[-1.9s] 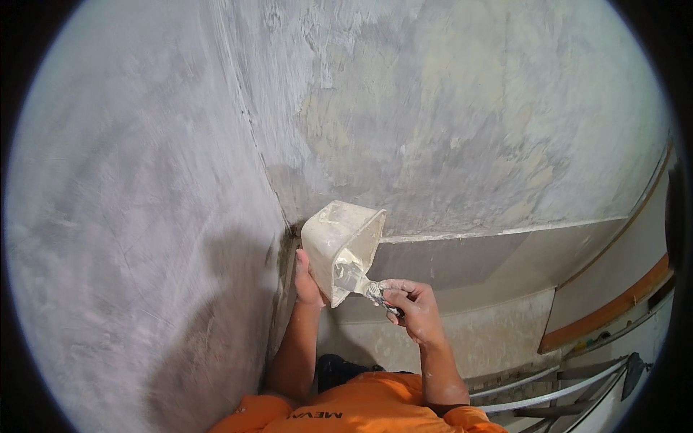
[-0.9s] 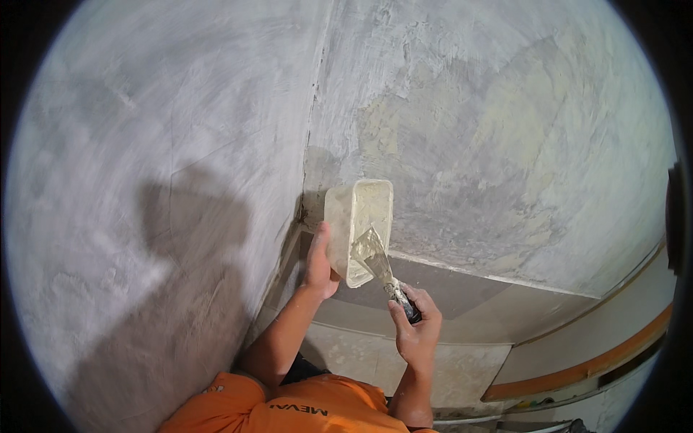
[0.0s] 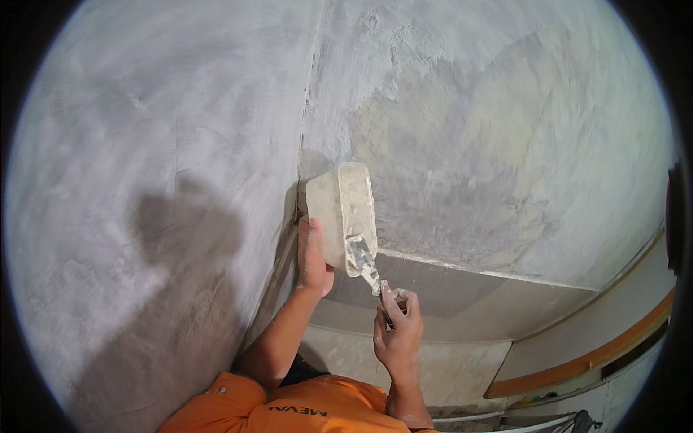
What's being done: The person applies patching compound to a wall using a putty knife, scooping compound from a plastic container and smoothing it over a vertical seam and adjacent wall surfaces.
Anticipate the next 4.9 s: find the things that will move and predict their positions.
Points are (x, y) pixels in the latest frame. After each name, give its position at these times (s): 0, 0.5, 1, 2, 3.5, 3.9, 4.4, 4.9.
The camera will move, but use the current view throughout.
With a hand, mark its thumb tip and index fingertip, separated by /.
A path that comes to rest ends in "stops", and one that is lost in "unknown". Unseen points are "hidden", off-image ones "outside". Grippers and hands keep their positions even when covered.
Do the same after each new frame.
plastic tub of patching compound: (341, 216) (335, 211) (336, 229) (350, 235) (376, 268) (381, 203) (352, 209) (336, 213)
putty knife with black handle: (370, 275) (403, 309) (393, 304) (407, 304) (426, 270) (457, 192) (387, 115) (343, 136)
left hand: (311, 221)/(321, 212) (301, 213)/(317, 205) (299, 224)/(325, 217) (320, 224)/(337, 224) (349, 249)/(369, 260) (339, 202)/(370, 201) (315, 218)/(341, 203) (306, 225)/(326, 212)
right hand: (384, 313)/(386, 287) (416, 337)/(415, 317) (406, 329)/(407, 317) (426, 323)/(435, 311) (437, 297)/(428, 289) (459, 220)/(451, 208) (414, 136)/(407, 112) (361, 152)/(370, 145)

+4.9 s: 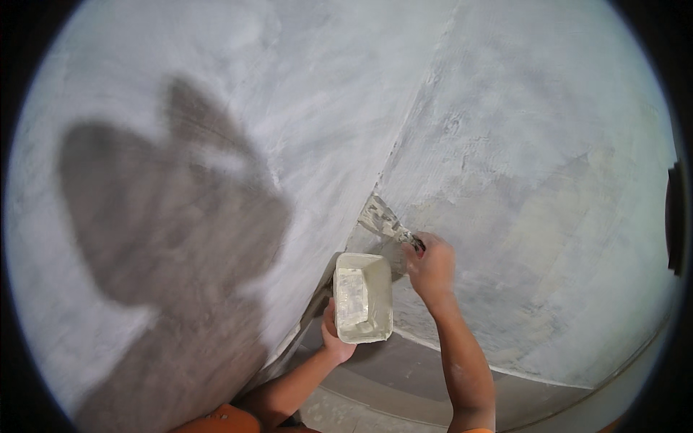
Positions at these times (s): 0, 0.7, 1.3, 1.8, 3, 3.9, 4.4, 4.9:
plastic tub of patching compound: (363, 298) (363, 303) (358, 305) (355, 303) (358, 303) (346, 314) (345, 317) (340, 319)
putty knife with black handle: (393, 227) (438, 248) (393, 236) (427, 261) (391, 238) (394, 295) (403, 245) (397, 344)
left hand: (331, 302)/(353, 294) (327, 309)/(349, 296) (325, 311)/(342, 298) (319, 310)/(337, 296) (326, 307)/(343, 294) (316, 313)/(334, 303) (314, 320)/(331, 309) (308, 321)/(324, 310)
right hand: (408, 247)/(416, 242) (443, 270)/(455, 271) (405, 254)/(411, 261) (441, 279)/(442, 283) (400, 260)/(406, 266) (397, 306)/(395, 318) (410, 267)/(407, 279) (399, 354)/(396, 362)

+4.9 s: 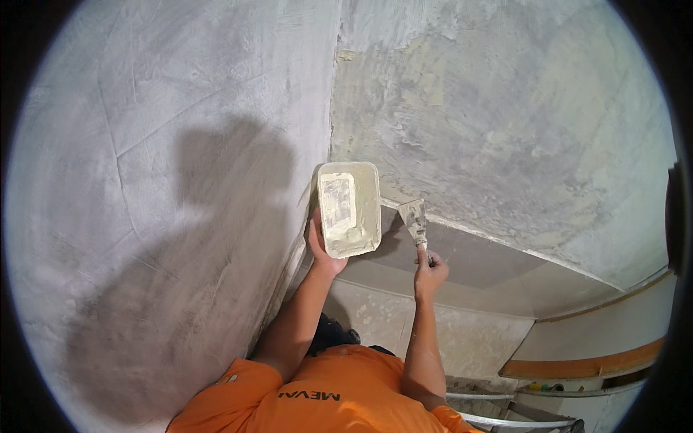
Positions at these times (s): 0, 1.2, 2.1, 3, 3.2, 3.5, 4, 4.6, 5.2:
plastic tub of patching compound: (349, 209) (356, 209) (371, 217) (395, 208) (396, 208) (398, 216) (403, 219) (373, 190) (392, 212)
putty knife with black handle: (419, 234) (445, 237) (454, 253) (435, 268) (430, 265) (422, 260) (420, 264) (424, 249) (417, 269)
left hand: (312, 218)/(331, 201) (323, 212)/(346, 200) (335, 215)/(363, 207) (350, 218)/(375, 193) (353, 219)/(371, 194) (361, 226)/(373, 194) (378, 232)/(381, 208) (330, 200)/(356, 182) (345, 220)/(365, 197)
right hand: (421, 247)/(419, 256) (445, 255)/(439, 267) (457, 268)/(447, 277) (439, 273)/(416, 293) (432, 273)/(412, 290) (428, 269)/(408, 282) (428, 251)/(412, 269) (435, 261)/(415, 270) (412, 255)/(401, 256)

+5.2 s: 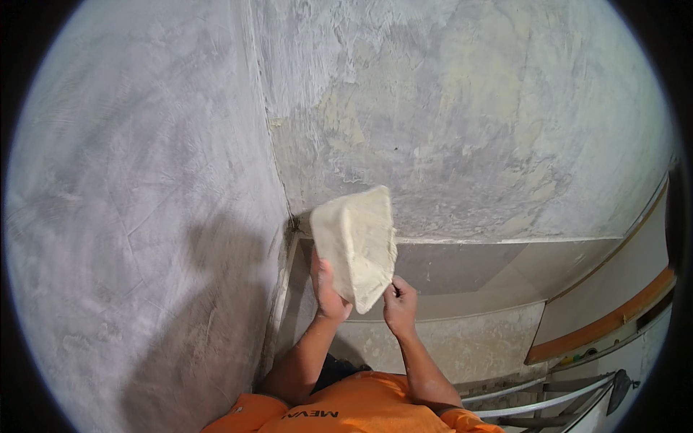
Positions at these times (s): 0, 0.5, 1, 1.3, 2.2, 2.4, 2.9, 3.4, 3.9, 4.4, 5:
plastic tub of patching compound: (354, 246) (318, 230) (351, 247) (325, 234) (330, 239) (346, 245) (350, 248) (345, 253) (351, 251) (329, 233) (317, 233)
putty knife with black handle: (394, 290) (389, 268) (407, 258) (408, 275) (387, 287) (385, 295) (372, 292) (355, 302) (370, 300) (410, 243) (359, 164)
left hand: (313, 263)/(329, 239) (288, 252)/(292, 226) (320, 259)/(324, 233) (288, 246)/(309, 226) (288, 246)/(305, 225) (308, 253)/(316, 229) (315, 255)/(318, 235) (321, 247)/(320, 239) (325, 244)/(324, 241) (292, 239)/(306, 229) (280, 242)/(297, 221)
right hand: (386, 279)/(377, 282) (398, 289)/(398, 286) (408, 282)/(412, 275) (421, 288)/(423, 279) (399, 309)/(401, 291) (399, 313)/(399, 297) (383, 312)/(385, 297) (368, 312)/(363, 298) (391, 307)/(379, 301) (431, 251)/(414, 259) (372, 180)/(382, 181)

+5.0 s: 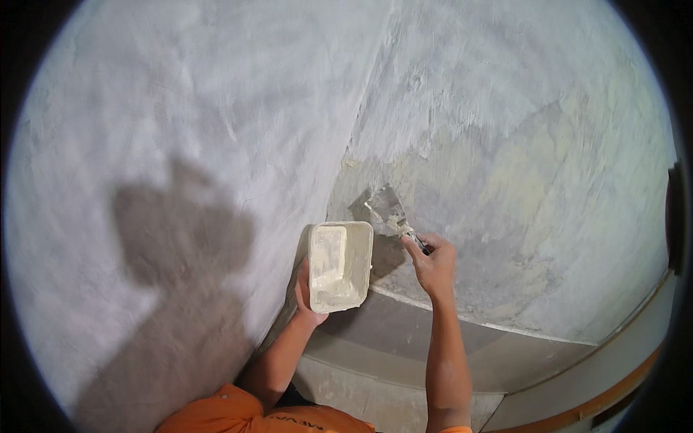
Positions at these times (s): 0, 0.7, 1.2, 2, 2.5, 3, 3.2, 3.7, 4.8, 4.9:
plastic tub of patching compound: (340, 266) (316, 272) (313, 272) (319, 272) (321, 275) (322, 285) (326, 287) (338, 275) (341, 264) (346, 267)
putty knife with black handle: (400, 222) (399, 231) (375, 302) (387, 296) (389, 284) (374, 293) (389, 289) (382, 191) (380, 165) (376, 162)
left hand: (305, 262)/(326, 250) (289, 274)/(306, 264) (284, 273)/(304, 263) (291, 269)/(308, 259) (296, 269)/(315, 259) (300, 281)/(320, 275) (303, 280)/(322, 272) (311, 268)/(334, 264) stops
right hand: (407, 239)/(412, 242) (399, 247)/(395, 255) (376, 312)/(371, 321) (386, 312)/(382, 320) (390, 297)/(385, 308) (373, 301)/(370, 314) (387, 303)/(382, 309) (388, 208)/(394, 218) (402, 181)/(426, 192) (395, 172)/(420, 182)

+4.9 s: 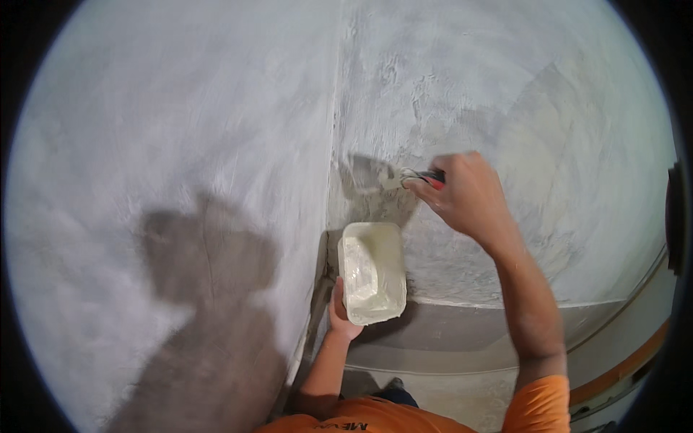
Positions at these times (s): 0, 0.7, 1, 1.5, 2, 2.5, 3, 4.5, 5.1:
plastic tub of patching compound: (372, 273) (360, 277) (366, 270) (371, 276) (366, 276) (363, 274) (369, 275) (355, 285) (360, 290)
putty knife with black handle: (395, 176) (429, 115) (410, 130) (355, 163) (382, 149) (396, 71) (417, 152) (389, 210) (408, 219)
left hand: (336, 282)/(355, 269) (324, 286)/(343, 271) (329, 281)/(347, 269) (337, 285)/(353, 274) (333, 285)/(349, 273) (330, 284)/(350, 272) (336, 285)/(354, 272) (325, 293)/(341, 276) (325, 294)/(343, 281)
right hand: (419, 184)/(447, 189) (443, 99)/(464, 90) (442, 121)/(459, 108) (375, 146)/(380, 154) (411, 130)/(419, 140) (411, 49)/(436, 46) (433, 177)/(434, 190) (389, 225)/(389, 243) (410, 233)/(412, 252)

